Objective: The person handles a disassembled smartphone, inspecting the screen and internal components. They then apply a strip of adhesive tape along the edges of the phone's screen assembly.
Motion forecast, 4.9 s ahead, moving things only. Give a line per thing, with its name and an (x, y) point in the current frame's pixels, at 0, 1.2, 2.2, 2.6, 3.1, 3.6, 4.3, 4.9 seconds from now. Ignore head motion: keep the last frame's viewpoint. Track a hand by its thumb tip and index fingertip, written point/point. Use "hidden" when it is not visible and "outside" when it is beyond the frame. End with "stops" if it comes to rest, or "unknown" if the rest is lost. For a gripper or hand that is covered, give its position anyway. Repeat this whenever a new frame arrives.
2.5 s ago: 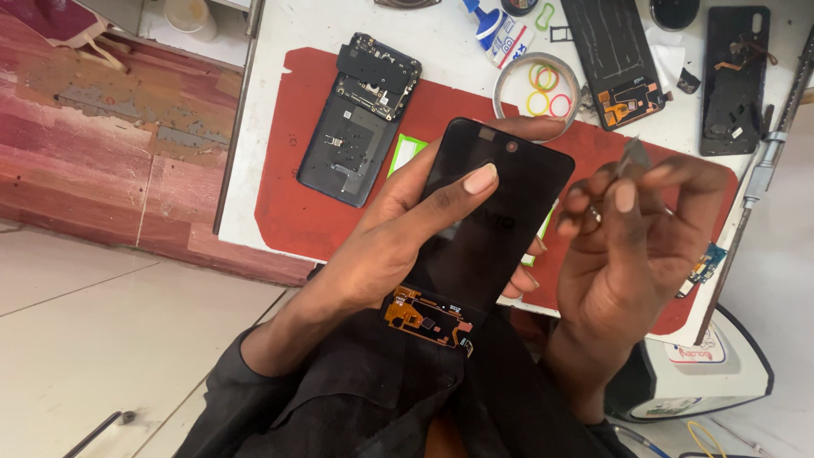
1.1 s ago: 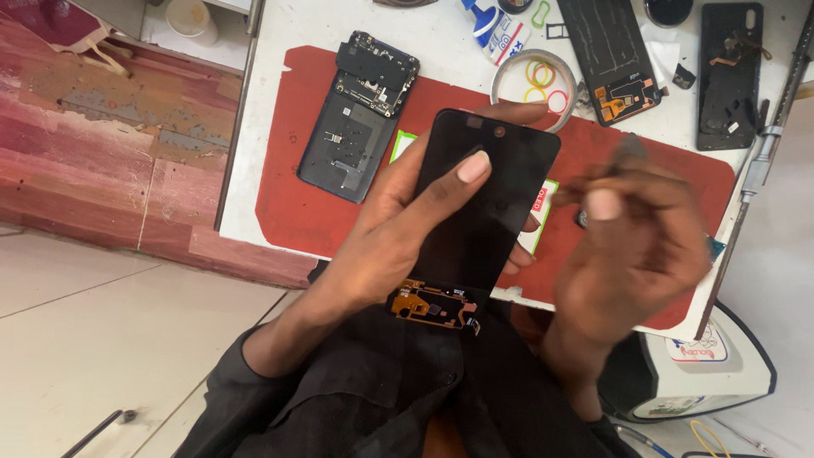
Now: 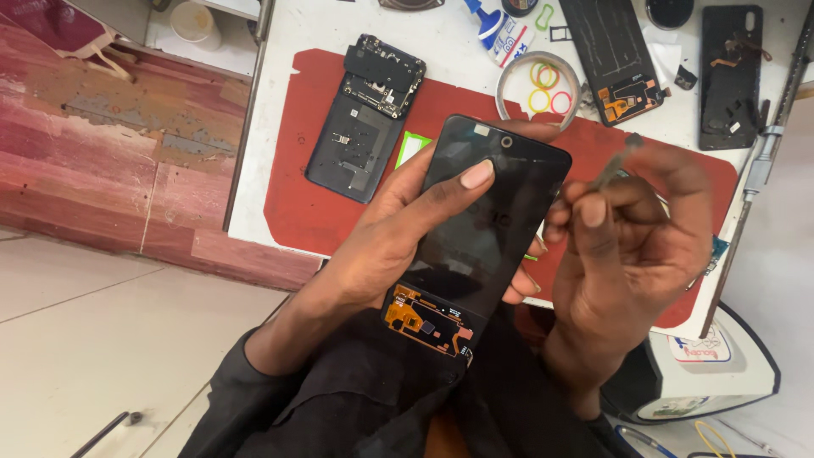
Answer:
small metal razor blade: (607, 174) (563, 159) (566, 157) (566, 159) (566, 162) (567, 165) (566, 172) (562, 179)
left hand: (483, 165)/(532, 138) (481, 161)/(517, 143) (485, 165)/(523, 139) (488, 168)/(524, 145) (489, 169)/(526, 142) (486, 170)/(518, 147) stops
right hand: (593, 201)/(621, 188) (578, 189)/(583, 175) (581, 188)/(581, 180) (580, 190)/(582, 179) (578, 192)/(582, 181) (579, 197)/(581, 184) (579, 199)/(581, 188) (580, 200)/(579, 192)

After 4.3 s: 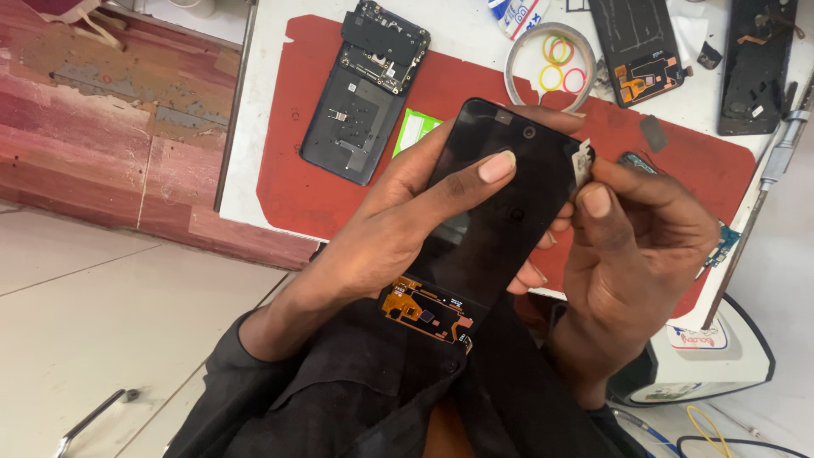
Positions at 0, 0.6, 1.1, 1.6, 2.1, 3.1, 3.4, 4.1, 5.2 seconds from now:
black phone screen assembly with orange flex cable: (482, 223) (480, 224) (487, 222) (487, 219) (486, 220) (485, 224) (483, 224) (481, 226) (476, 204)
left hand: (500, 159)/(536, 137) (499, 160)/(535, 140) (503, 160)/(538, 135) (502, 163)/(533, 135) (502, 161)/(532, 136) (504, 164)/(537, 142) (504, 164)/(541, 145) (503, 164)/(538, 147) (482, 178)/(514, 136)
right hand: (595, 193)/(597, 181) (597, 195)/(596, 185) (608, 191)/(609, 179) (597, 187)/(600, 178) (592, 188)/(594, 180) (592, 196)/(595, 187) (592, 199)/(593, 187) (591, 199)/(593, 188) (645, 218)/(643, 210)

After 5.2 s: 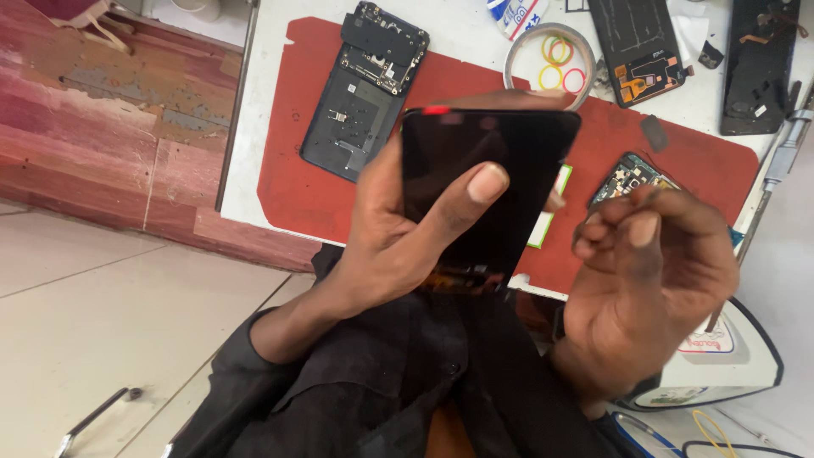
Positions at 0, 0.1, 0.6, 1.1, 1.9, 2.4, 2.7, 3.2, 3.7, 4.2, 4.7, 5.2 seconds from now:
black phone screen assembly with orange flex cable: (481, 204) (482, 183) (511, 168) (548, 247) (522, 148) (522, 146) (518, 150) (518, 151) (517, 156) stops
small metal razor blade: hidden hidden hidden hidden (459, 210) (458, 218) (457, 221) (461, 219) (461, 233) stops
left hand: (487, 177)/(518, 136) (484, 184)/(513, 133) (460, 160)/(425, 65) (508, 179)/(583, 162) (483, 131)/(529, 79) (488, 133)/(530, 81) (479, 138)/(525, 78) (486, 136)/(524, 89) (493, 145)/(535, 85) (502, 148)/(540, 94) stops
right hand: (649, 218)/(647, 211) (659, 223)/(660, 216) (642, 165)/(633, 147) (720, 137)/(709, 129) (488, 227)/(492, 203) (484, 230)/(492, 207) (481, 234)/(489, 211) (486, 232)/(493, 212) (485, 239)/(495, 226) (491, 240)/(499, 227) (487, 247)/(499, 234) (485, 250)/(488, 233)

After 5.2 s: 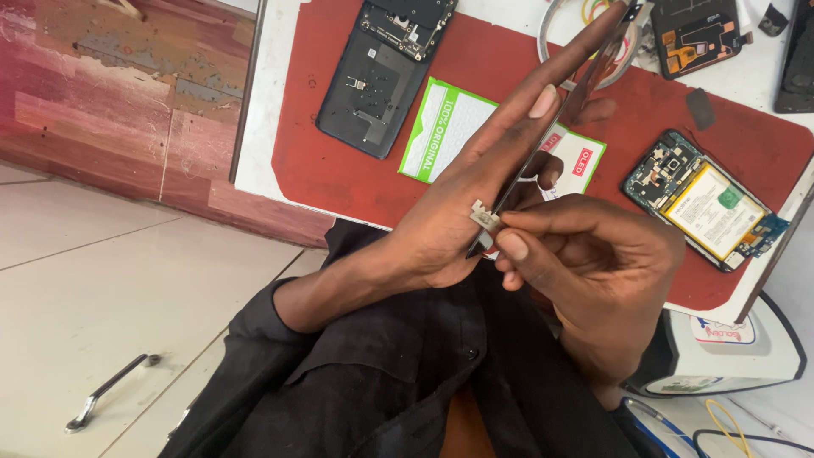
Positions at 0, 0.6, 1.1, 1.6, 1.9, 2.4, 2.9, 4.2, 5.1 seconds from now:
black phone screen assembly with orange flex cable: (560, 127) (541, 127) (531, 126) (533, 115) (526, 104) (514, 106) (512, 108) (530, 117) (507, 116)
small metal razor blade: (485, 218) (467, 259) (538, 218) (523, 279) (512, 326) (494, 321) (478, 317) (469, 311) (688, 177)
left hand: (538, 115)/(583, 55) (532, 113)/(559, 52) (516, 91)/(571, 70) (474, 51)/(614, 53) (461, 60)/(561, 73) (455, 34)/(554, 91) (452, 58)/(541, 99) (484, 70)/(581, 68) (465, 55)/(562, 67)
right hand: (509, 233)/(513, 215) (499, 275)/(496, 252) (569, 231)/(571, 203) outside/(731, 236) (536, 341)/(545, 293) (522, 342)/(534, 288) (485, 330)/(508, 289) (478, 331)/(504, 283) (470, 322)/(496, 283)

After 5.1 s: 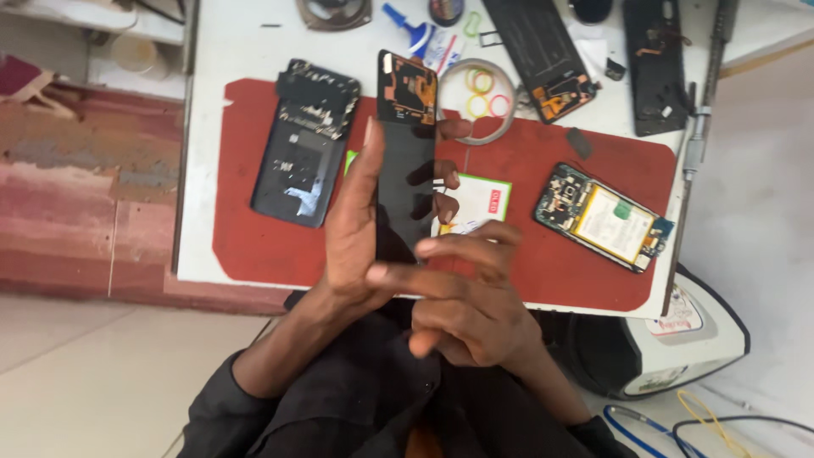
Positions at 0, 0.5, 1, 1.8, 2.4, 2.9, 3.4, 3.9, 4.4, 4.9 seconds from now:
black phone screen assembly with orange flex cable: (407, 172) (430, 155) (436, 147) (525, 152) (492, 157) (500, 156) (512, 172) (511, 176) (500, 177) (481, 185)
small metal razor blade: (564, 197) (625, 144) (624, 143) (623, 147) stops
left hand: (360, 132)/(443, 127) (401, 129)/(437, 91) (411, 132)/(426, 85) (442, 157)/(435, 96) (444, 154)/(438, 106) (429, 140)/(435, 130) (422, 136)/(435, 126) (394, 128)/(418, 116) (399, 133)/(413, 119) (380, 145)/(389, 128)
right hand: (405, 350)/(425, 311) (634, 149)/(640, 138) (635, 155)/(644, 147) (578, 168)/(595, 138) (512, 182)/(545, 134) (510, 188)/(565, 142) (513, 194)/(566, 176) (510, 203)/(559, 184) (502, 202)/(548, 185) (501, 212)/(542, 172)

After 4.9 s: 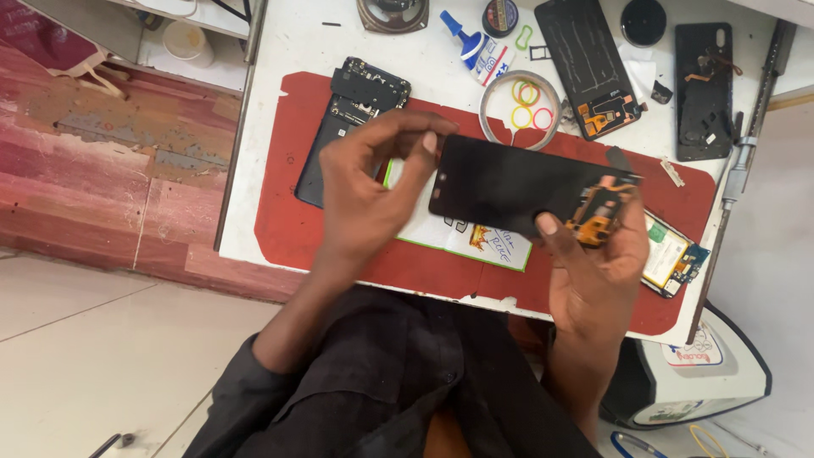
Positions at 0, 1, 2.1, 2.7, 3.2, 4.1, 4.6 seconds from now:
black phone screen assembly with orange flex cable: (532, 191) (466, 217) (470, 214) (480, 213) (486, 220) (482, 212) (481, 209)
thin roll of adhesive tape: (520, 112) (520, 112) (580, 146) (642, 146) (632, 154) (624, 155) (618, 153)
left hand: (439, 142)/(449, 125) (418, 250)/(442, 170) (446, 253)/(459, 170) (460, 268)/(492, 202) (479, 265)/(502, 219) (479, 254)/(500, 208) (475, 254)/(495, 180)
right hand: (546, 219)/(592, 183) (563, 191)/(575, 165) (637, 161)/(629, 155) (677, 185)/(676, 174) (666, 192)/(665, 179) (663, 194)/(658, 180) (656, 194)/(650, 179)

